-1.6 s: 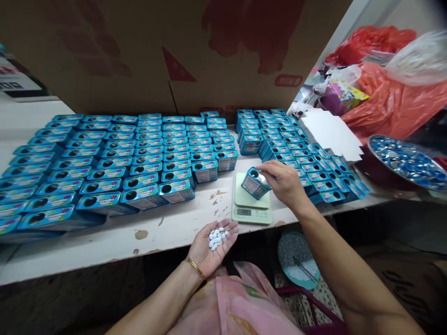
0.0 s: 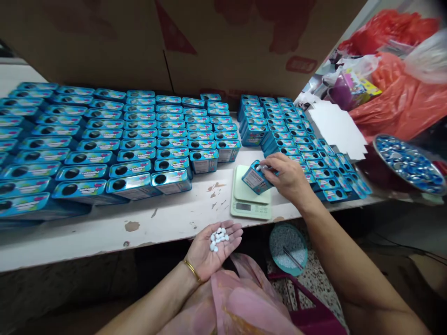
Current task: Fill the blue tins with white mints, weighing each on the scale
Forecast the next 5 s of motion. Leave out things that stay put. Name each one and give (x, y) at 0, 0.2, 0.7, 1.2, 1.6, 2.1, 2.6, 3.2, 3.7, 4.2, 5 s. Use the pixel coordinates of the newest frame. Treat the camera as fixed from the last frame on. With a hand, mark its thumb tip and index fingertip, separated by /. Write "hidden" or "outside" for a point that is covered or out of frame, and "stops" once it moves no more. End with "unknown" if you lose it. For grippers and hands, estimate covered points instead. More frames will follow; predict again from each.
blue mint tin: (257, 178) (257, 178) (257, 178) (257, 178) (257, 178) (257, 178) (257, 178) (257, 178) (257, 178) (259, 177) (200, 172)
handful of white mints: (218, 238) (214, 239) (215, 243) (218, 247) (220, 249) (220, 243) (216, 243) (219, 252) (215, 251) (197, 251) (177, 250)
left hand: (212, 228)/(222, 225) (208, 230)/(218, 226) (210, 232)/(219, 229) (215, 235)/(225, 229) (218, 236)/(226, 230) (215, 230)/(224, 228) (211, 232)/(219, 229) (215, 236)/(220, 238) (212, 237)/(224, 233) (193, 240)/(199, 234) (174, 238)/(180, 231)
right hand: (257, 170)/(251, 167) (266, 173)/(258, 170) (264, 182)/(254, 175) (219, 262)/(214, 252) (219, 255)/(218, 255) (259, 178)/(256, 177) (263, 181)/(253, 176) (220, 256)/(218, 253) (267, 175)/(261, 170) (250, 189)/(258, 165) (201, 178)/(194, 164)

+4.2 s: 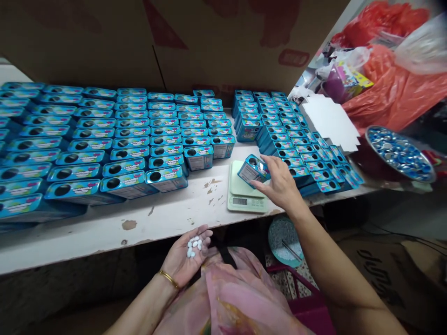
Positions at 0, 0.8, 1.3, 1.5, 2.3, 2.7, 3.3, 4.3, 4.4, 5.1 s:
blue mint tin: (254, 171) (195, 168) (200, 167) stops
blue mint tin: (290, 174) (290, 174) (290, 174) (291, 175) (255, 176) (255, 176) (255, 176) (230, 186) (230, 185) (257, 176)
handful of white mints: (194, 246) (175, 246) (192, 242) (196, 246) (208, 246) (210, 248) (210, 235) (207, 205) (208, 205) (210, 210)
left hand: (190, 235)/(196, 229) (171, 234)/(177, 227) (190, 230)/(194, 224) (193, 233)/(197, 228) (204, 230)/(213, 227) (207, 232)/(220, 227) (202, 225)/(208, 220) (198, 197)/(200, 194) (198, 197)/(201, 194) (200, 202)/(206, 196)
right hand: (245, 183)/(251, 159) (196, 174)/(188, 160) (285, 180)/(284, 172) (285, 181)/(282, 179) (215, 250)/(208, 244) (210, 256)/(204, 249) (252, 205)/(258, 189) (218, 213)/(200, 209) (219, 213)/(200, 208) (252, 183)/(256, 169)

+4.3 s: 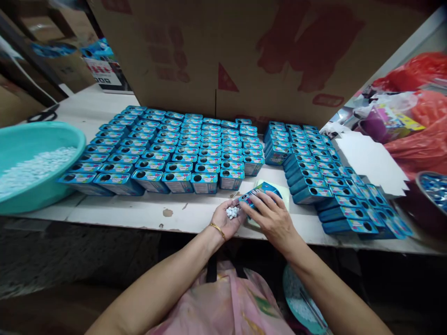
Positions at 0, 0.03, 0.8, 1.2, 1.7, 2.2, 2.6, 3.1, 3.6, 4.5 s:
blue mint tin: (257, 197) (257, 197) (282, 197) (282, 196) (282, 196) (282, 196) (264, 203) (268, 204) (277, 197) (280, 197)
handful of white mints: (233, 212) (233, 212) (234, 217) (228, 219) (227, 216) (231, 219) (235, 212) (234, 211) (238, 212) (223, 219)
left hand: (226, 203)/(228, 201) (226, 203)/(229, 201) (228, 208)/(232, 204) (222, 210)/(227, 205) (219, 207)/(226, 203) (224, 209)/(231, 205) (225, 203)/(232, 201) (227, 203)/(234, 199) (230, 203)/(236, 201) (216, 210)/(222, 205)
right hand: (244, 219)/(230, 210) (244, 219)/(230, 209) (277, 202)/(282, 190) (308, 206)/(316, 194) (280, 208)/(293, 191) (284, 208)/(295, 194) (265, 210)/(261, 195) (268, 213)/(265, 197) (273, 208)/(277, 194) (311, 210)/(314, 200)

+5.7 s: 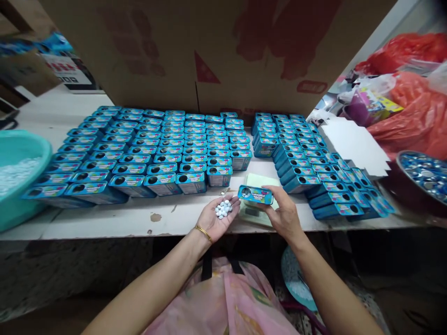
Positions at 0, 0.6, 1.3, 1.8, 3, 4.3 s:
blue mint tin: (256, 195) (268, 190) (268, 190) (268, 190) (255, 190) (218, 185)
blue mint tin: (302, 183) (302, 183) (302, 183) (302, 183) (302, 183) (272, 191)
handful of white mints: (223, 208) (189, 219) (177, 229) (195, 237) (193, 243) (206, 239)
left hand: (215, 201)/(221, 197) (181, 211)/(184, 209) (171, 219)/(175, 215) (190, 227)/(194, 225) (188, 234)/(191, 232) (201, 228)/(204, 227)
right hand: (252, 205)/(252, 191) (242, 211)/(243, 198) (190, 221)/(189, 224) (262, 214)/(255, 206) (251, 195)/(248, 181) (263, 192)/(257, 187)

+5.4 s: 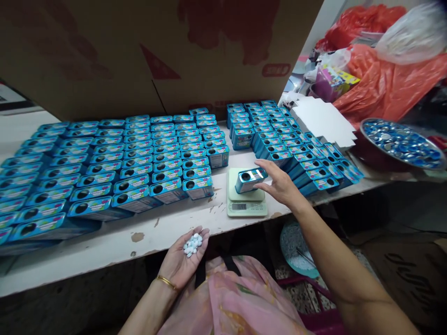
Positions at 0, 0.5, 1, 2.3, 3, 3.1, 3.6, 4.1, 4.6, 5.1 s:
blue mint tin: (250, 180) (230, 194) (225, 190) (248, 174) (248, 174) (248, 174) (248, 174) (229, 188) (230, 189) (245, 180)
handful of white mints: (193, 244) (210, 215) (211, 212) (210, 208) (191, 244) (190, 240) (201, 231) (211, 206) (213, 207) (209, 211)
left hand: (185, 236)/(189, 230) (198, 208)/(204, 204) (202, 201)/(206, 198) (199, 203)/(201, 200) (184, 230)/(184, 229) (183, 228)/(184, 228) (194, 220)/(197, 217) (201, 197)/(206, 193) (203, 198)/(206, 194) (199, 202)/(204, 198)
right hand: (247, 187)/(247, 165) (225, 209)/(214, 199) (212, 214)/(199, 210) (243, 190)/(249, 173) (188, 249)/(178, 240) (205, 243)/(195, 236) (256, 189)/(260, 175) (233, 194)/(220, 184) (234, 198)/(219, 189) (242, 188)/(243, 176)

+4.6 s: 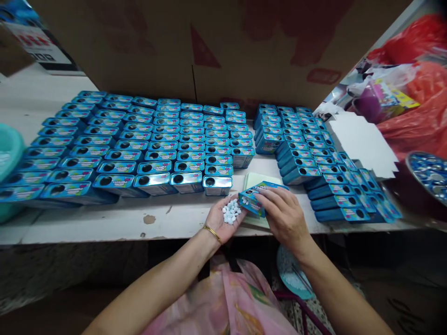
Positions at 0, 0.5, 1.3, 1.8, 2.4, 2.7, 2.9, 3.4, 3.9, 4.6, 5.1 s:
blue mint tin: (256, 200) (271, 192) (275, 192) (275, 192) (275, 192) (275, 192) (270, 189) (244, 161) (252, 160) (249, 166) (247, 166)
blue mint tin: (268, 143) (268, 143) (268, 143) (268, 143) (268, 143) (268, 143) (268, 143) (268, 143) (268, 143) (268, 143) (277, 143)
handful of white mints: (231, 212) (226, 215) (226, 251) (227, 244) (214, 246) (209, 247) (204, 246) (197, 247) (206, 244) (241, 211) (219, 221)
left hand: (223, 200)/(227, 197) (218, 204)/(223, 200) (220, 236)/(226, 233) (220, 230)/(226, 227) (207, 232)/(213, 227) (201, 233)/(208, 228) (196, 234)/(202, 228) (190, 233)/(196, 228) (199, 231)/(204, 226) (232, 199)/(236, 198) (212, 209)/(217, 207)
right hand: (259, 211)/(246, 198) (266, 201)/(270, 188) (231, 265)/(224, 255) (243, 246)/(235, 236) (296, 208)/(301, 195) (272, 204)/(283, 182) (267, 197)/(267, 179) (242, 165)/(236, 151) (248, 163)/(241, 150) (249, 158)/(248, 151) (279, 147)/(281, 148)

